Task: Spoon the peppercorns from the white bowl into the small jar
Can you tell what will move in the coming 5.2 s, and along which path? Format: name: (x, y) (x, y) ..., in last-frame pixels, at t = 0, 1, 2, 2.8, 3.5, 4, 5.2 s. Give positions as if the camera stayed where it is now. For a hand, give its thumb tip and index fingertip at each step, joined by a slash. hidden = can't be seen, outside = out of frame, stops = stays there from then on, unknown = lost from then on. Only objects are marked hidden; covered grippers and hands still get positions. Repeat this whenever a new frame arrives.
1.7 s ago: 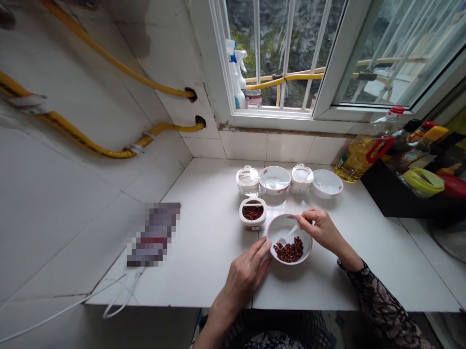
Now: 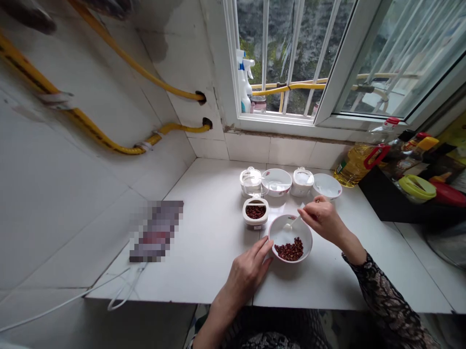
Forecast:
small white plastic spoon: (295, 221) (291, 232) (288, 233) (290, 225) (283, 205) (289, 237) (291, 223)
right hand: (298, 208)/(309, 222) (295, 217)/(310, 231) (292, 219)/(306, 234) (296, 209)/(303, 226) (292, 198)/(299, 214) (292, 223)/(303, 238) (298, 207)/(304, 224)

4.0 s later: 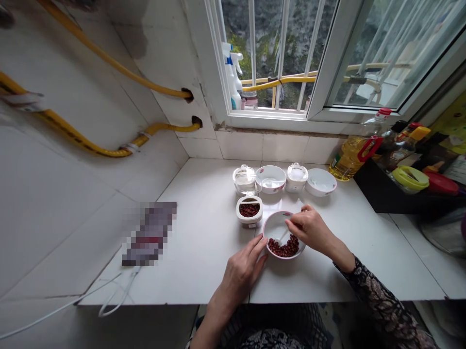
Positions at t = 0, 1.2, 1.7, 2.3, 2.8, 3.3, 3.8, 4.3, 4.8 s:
small white plastic spoon: (285, 234) (286, 220) (260, 205) (281, 229) (284, 228) (285, 225) (284, 215) (257, 202) (284, 222)
right hand: (286, 219)/(299, 234) (291, 203)/(299, 220) (265, 198)/(274, 208) (284, 215)/(296, 229) (287, 212)/(303, 228) (289, 209)/(300, 227) (292, 198)/(299, 215) (261, 196)/(270, 208) (287, 211)/(298, 225)

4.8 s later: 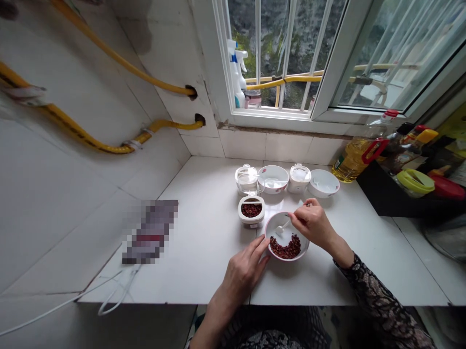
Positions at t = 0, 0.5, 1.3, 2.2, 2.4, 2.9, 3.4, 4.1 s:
small white plastic spoon: (287, 223) (283, 234) (289, 227) (275, 198) (268, 203) (285, 231) (284, 232) (290, 228)
right hand: (290, 212)/(301, 227) (288, 219)/(301, 234) (294, 210)/(305, 227) (284, 188)/(292, 206) (273, 195)/(282, 210) (288, 216)/(300, 230) (289, 216)/(304, 230) (294, 211)/(305, 228)

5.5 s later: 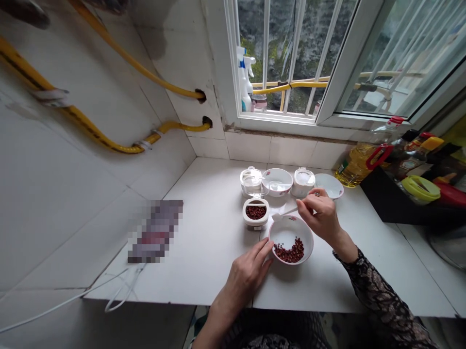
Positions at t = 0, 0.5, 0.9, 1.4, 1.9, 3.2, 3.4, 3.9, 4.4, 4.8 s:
small white plastic spoon: (288, 212) (288, 237) (289, 236) (292, 229) (285, 206) (287, 238) (289, 236) (293, 232) (292, 223) (271, 203)
right hand: (298, 201)/(305, 217) (290, 224)/(303, 238) (293, 220)/(309, 235) (299, 212)/(306, 230) (293, 192)/(299, 210) (292, 222)/(304, 239) (295, 219)/(307, 237) (298, 214)/(305, 233) (299, 206)/(307, 224) (279, 194)/(287, 209)

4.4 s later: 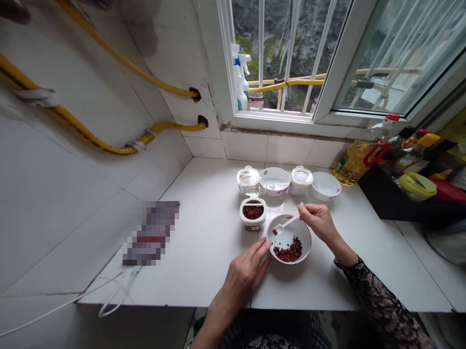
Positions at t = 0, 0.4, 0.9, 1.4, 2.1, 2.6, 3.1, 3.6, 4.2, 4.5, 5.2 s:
small white plastic spoon: (289, 222) (268, 202) (295, 221) (294, 230) (291, 232) (289, 233) (288, 233) (284, 236) (288, 232) (289, 229) (289, 218)
right hand: (296, 205)/(304, 223) (275, 193)/(284, 209) (299, 208)/(313, 223) (297, 217)/(309, 231) (296, 218)/(310, 232) (292, 221)/(303, 235) (294, 218)/(306, 234) (288, 222)/(298, 238) (295, 216)/(304, 233) (296, 214)/(304, 232) (298, 202)/(306, 220)

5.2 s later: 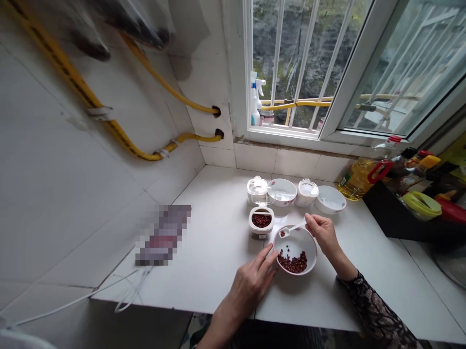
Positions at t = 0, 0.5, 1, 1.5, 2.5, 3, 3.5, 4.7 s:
small white plastic spoon: (295, 228) (272, 213) (295, 234) (290, 248) (296, 237) (295, 238) (296, 237) (285, 212)
right hand: (304, 213)/(312, 231) (277, 208)/(283, 221) (300, 221)/(311, 236) (293, 231)/(306, 244) (301, 222)/(310, 239) (303, 221)/(312, 237) (302, 221)/(312, 237) (296, 205)/(300, 220)

